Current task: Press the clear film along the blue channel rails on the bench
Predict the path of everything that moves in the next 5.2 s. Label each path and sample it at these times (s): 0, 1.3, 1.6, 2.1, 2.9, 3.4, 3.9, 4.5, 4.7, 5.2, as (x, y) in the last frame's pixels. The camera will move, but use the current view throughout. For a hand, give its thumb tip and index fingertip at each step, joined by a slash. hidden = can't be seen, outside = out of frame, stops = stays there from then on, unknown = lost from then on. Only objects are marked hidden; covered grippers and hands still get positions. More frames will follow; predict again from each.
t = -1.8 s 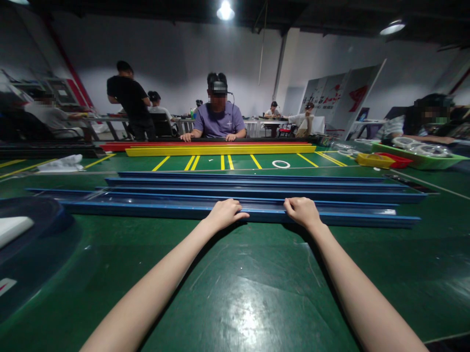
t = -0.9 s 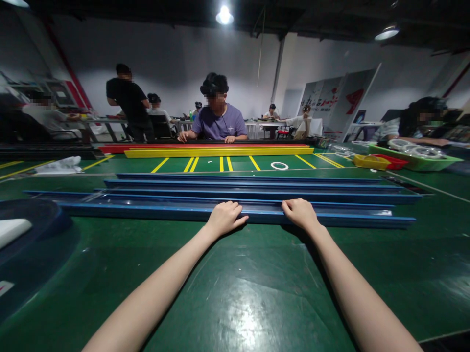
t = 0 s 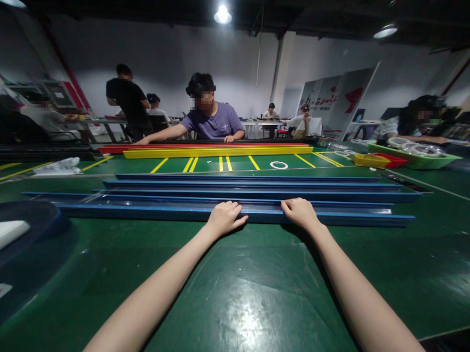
long blue channel rail with clear film: (220, 211) (231, 210) (237, 211) (253, 211) stops
right hand: (283, 201)/(286, 211) (253, 201)/(257, 209) (260, 201)/(263, 209) (283, 201)/(287, 211) (277, 201)/(281, 209) (271, 201)/(276, 211) (271, 201)/(275, 210) (271, 200)/(275, 210) (272, 200)/(275, 210) (269, 202)/(273, 211)

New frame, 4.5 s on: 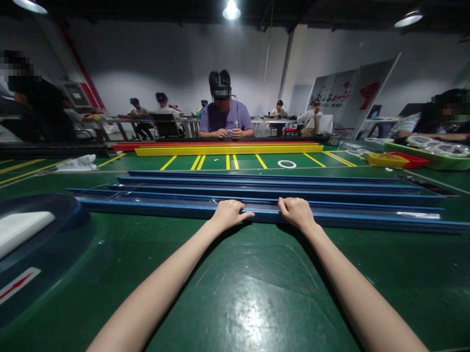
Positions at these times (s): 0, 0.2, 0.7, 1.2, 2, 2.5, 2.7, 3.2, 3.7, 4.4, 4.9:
long blue channel rail with clear film: (261, 210) (262, 210) (261, 210) (259, 211) (262, 211) (280, 213) (284, 213) stops
right hand: (279, 200)/(283, 210) (280, 199)/(283, 209) (276, 202)/(281, 211) (270, 200)/(273, 208) (269, 200)/(273, 208) (290, 199)/(293, 209) (295, 199)/(298, 209) (294, 200)/(297, 210) (288, 200)/(293, 210) (273, 199)/(277, 208) (279, 200)/(284, 209)

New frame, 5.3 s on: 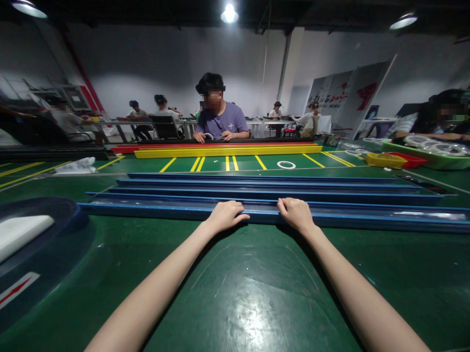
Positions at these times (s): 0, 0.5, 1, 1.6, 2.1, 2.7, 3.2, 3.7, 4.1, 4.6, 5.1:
long blue channel rail with clear film: (285, 214) (285, 214) (285, 214) (285, 214) (286, 214) (297, 215) (308, 215) stops
right hand: (279, 201)/(283, 210) (279, 200)/(282, 210) (279, 201)/(281, 211) (268, 200)/(272, 209) (267, 203)/(270, 212) (279, 203)/(282, 212) (292, 203)/(297, 213) (290, 203)/(294, 213) (281, 201)/(286, 211) (275, 202)/(281, 211) (276, 200)/(280, 210)

